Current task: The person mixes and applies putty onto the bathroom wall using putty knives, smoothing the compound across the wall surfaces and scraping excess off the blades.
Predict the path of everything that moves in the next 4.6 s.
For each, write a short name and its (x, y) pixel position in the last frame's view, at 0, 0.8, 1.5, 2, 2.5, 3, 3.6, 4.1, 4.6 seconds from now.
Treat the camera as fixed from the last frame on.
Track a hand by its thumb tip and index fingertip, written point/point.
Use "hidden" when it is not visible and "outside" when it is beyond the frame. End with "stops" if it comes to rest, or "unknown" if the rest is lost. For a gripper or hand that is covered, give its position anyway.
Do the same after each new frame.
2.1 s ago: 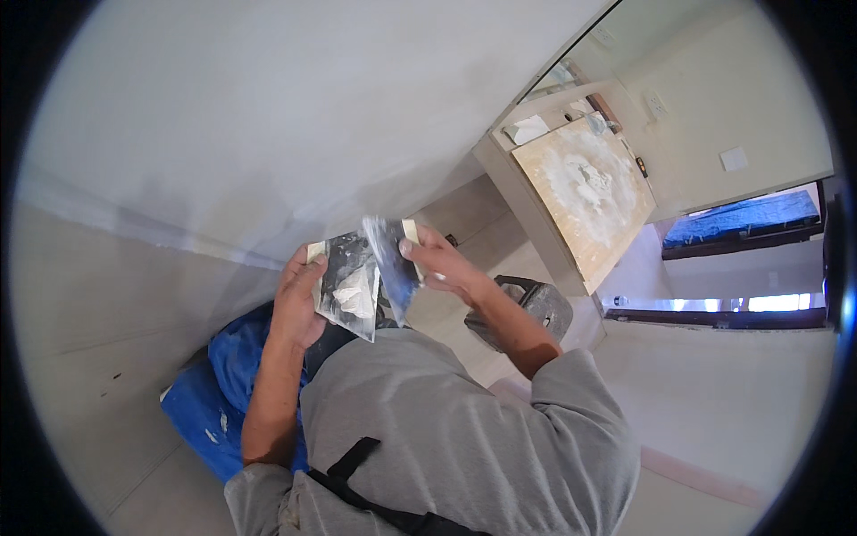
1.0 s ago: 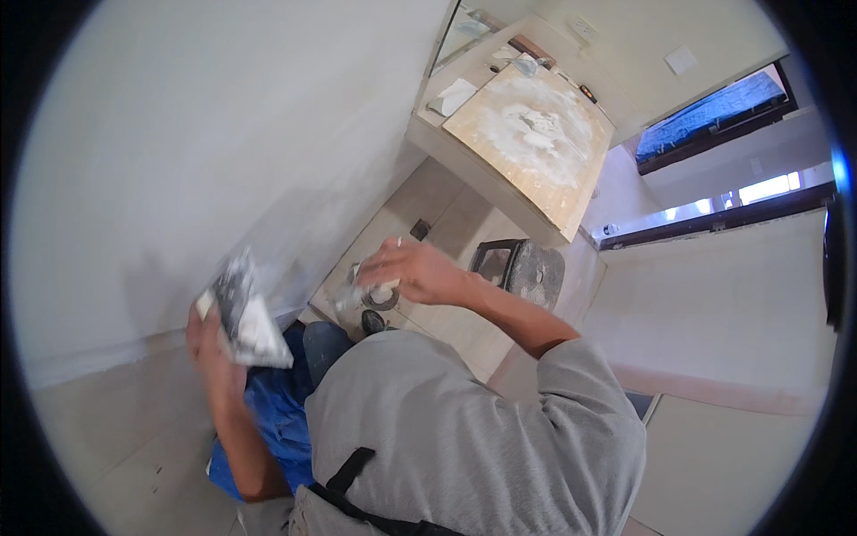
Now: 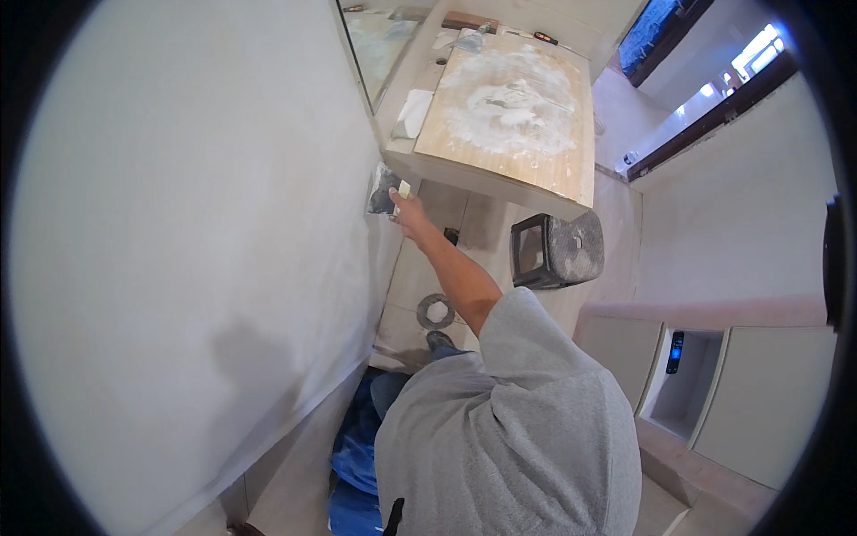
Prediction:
wide steel putty knife with cream handle: (386, 192) (361, 177) (368, 187) (300, 122) (379, 195) (364, 175) (320, 190) (372, 196) (335, 219)
right hand: (388, 189)/(388, 192) (360, 181)/(368, 185) (373, 170)/(369, 177) (300, 146)/(316, 135) (383, 182)/(380, 188) (362, 174)/(361, 176) (320, 217)/(323, 188) (376, 181)/(370, 187) (343, 226)/(340, 213)

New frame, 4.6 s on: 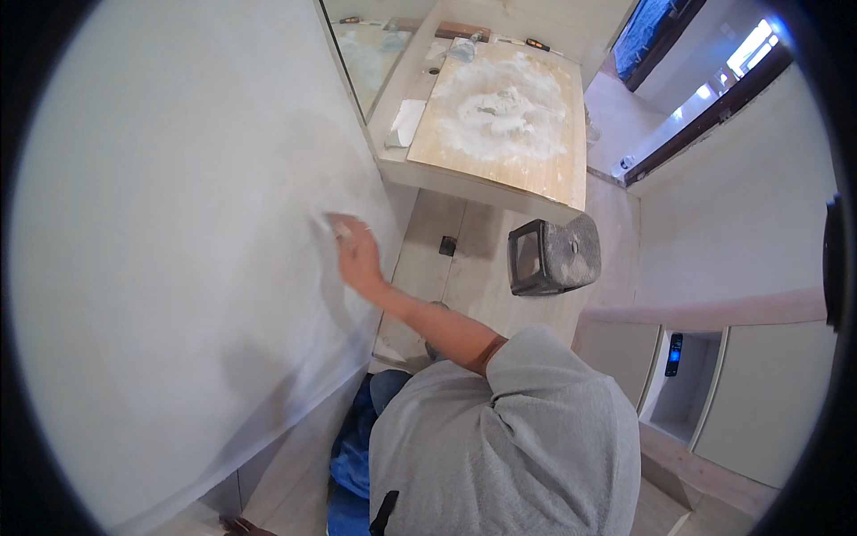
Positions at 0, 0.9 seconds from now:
wide steel putty knife with cream handle: (329, 225) (364, 214)
right hand: (337, 232)/(334, 219) (369, 201)/(363, 208)

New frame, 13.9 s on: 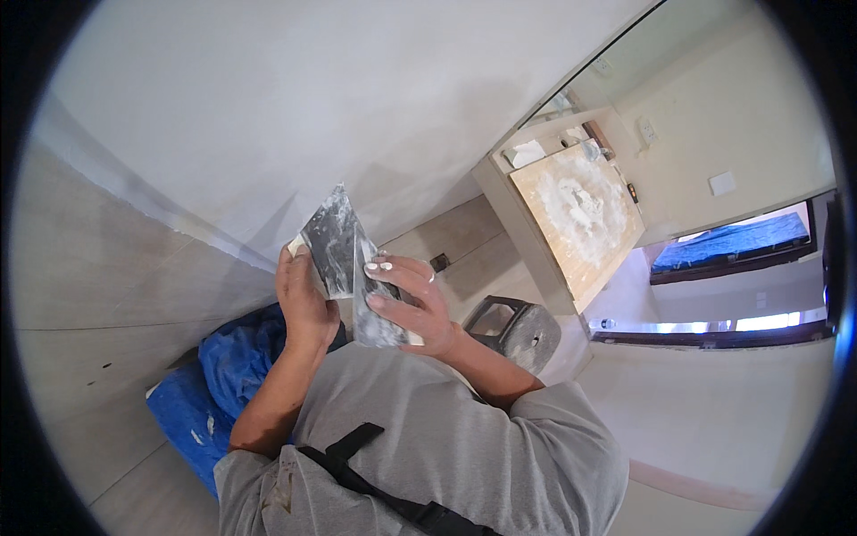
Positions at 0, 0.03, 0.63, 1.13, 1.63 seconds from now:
wide steel putty knife with cream handle: (328, 244) (330, 244) (366, 274) (320, 218) (335, 278)
wide steel putty knife with cream handle: (376, 295) (375, 288) (411, 238) (421, 257) (406, 245)
left hand: (303, 249)/(314, 234) (303, 249)/(314, 233) (342, 250)/(356, 241) (296, 240)/(286, 224) (306, 284)/(310, 275)
right hand: (380, 326)/(369, 295) (382, 315)/(369, 284) (423, 220)/(410, 208) (436, 254)/(430, 242) (428, 244)/(418, 239)

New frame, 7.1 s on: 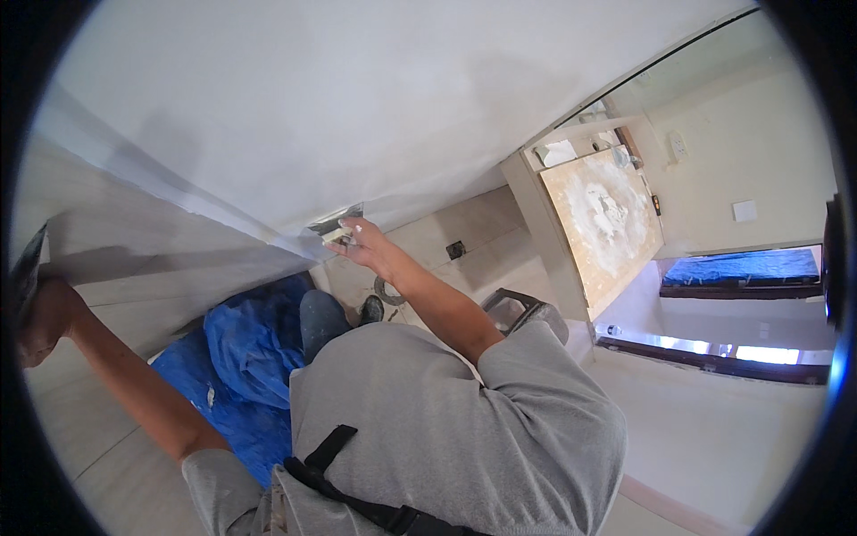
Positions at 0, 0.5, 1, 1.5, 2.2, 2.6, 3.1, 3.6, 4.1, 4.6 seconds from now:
wide steel putty knife with cream handle: hidden hidden hidden hidden hidden hidden hidden (27, 256) (291, 243) (378, 225)
wide steel putty knife with cream handle: (336, 224) (382, 142) (369, 215) (366, 160) (402, 193) (355, 191) (423, 185) (346, 194) (443, 232) (422, 250)
right hand: (340, 222)/(338, 220) (421, 146)/(391, 143) (370, 216)/(367, 214) (400, 155)/(389, 150) (399, 186)/(398, 187) (366, 204)/(369, 198) (423, 181)/(422, 179) (354, 193)/(349, 185) (459, 248)/(446, 219) (428, 279)/(430, 246)

